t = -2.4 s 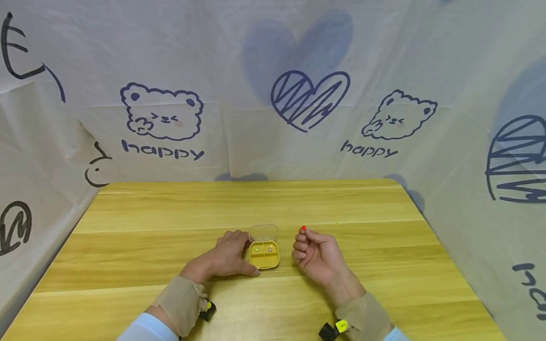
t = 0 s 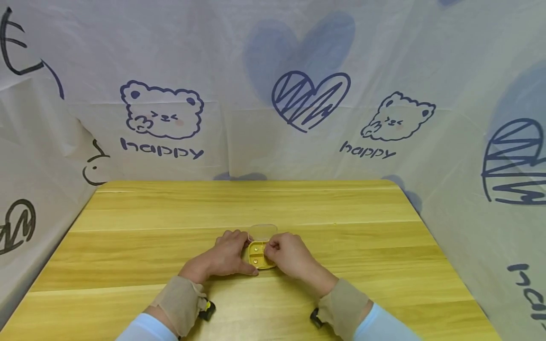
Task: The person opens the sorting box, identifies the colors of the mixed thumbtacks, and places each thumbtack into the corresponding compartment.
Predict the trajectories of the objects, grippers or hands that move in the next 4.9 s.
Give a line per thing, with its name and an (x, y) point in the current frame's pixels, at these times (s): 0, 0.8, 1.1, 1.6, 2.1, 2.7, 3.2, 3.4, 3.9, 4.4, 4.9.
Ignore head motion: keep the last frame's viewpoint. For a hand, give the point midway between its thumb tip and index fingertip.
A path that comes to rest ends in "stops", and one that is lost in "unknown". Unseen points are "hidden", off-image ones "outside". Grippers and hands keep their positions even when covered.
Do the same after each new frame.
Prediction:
yellow thumbtack: hidden hidden hidden hidden hidden (325, 210) (314, 215) (311, 215) (310, 218) (307, 219) (285, 240)
right hand: (266, 247) (330, 213) (338, 219) (333, 222) (330, 216) (320, 207) (311, 213) (309, 214) (308, 217) (305, 219) (283, 239)

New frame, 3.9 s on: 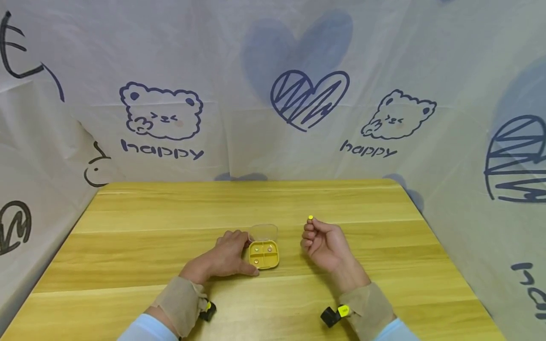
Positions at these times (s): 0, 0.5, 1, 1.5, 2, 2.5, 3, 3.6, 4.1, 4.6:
yellow thumbtack: (311, 218) (307, 219) (285, 240) (275, 254) (271, 260) (271, 260) (271, 260) (271, 260) (271, 260) hidden
right hand: (308, 217) (305, 219) (283, 239) (274, 251) (280, 243) (286, 230) (280, 221) (276, 225) (273, 236) (269, 243)

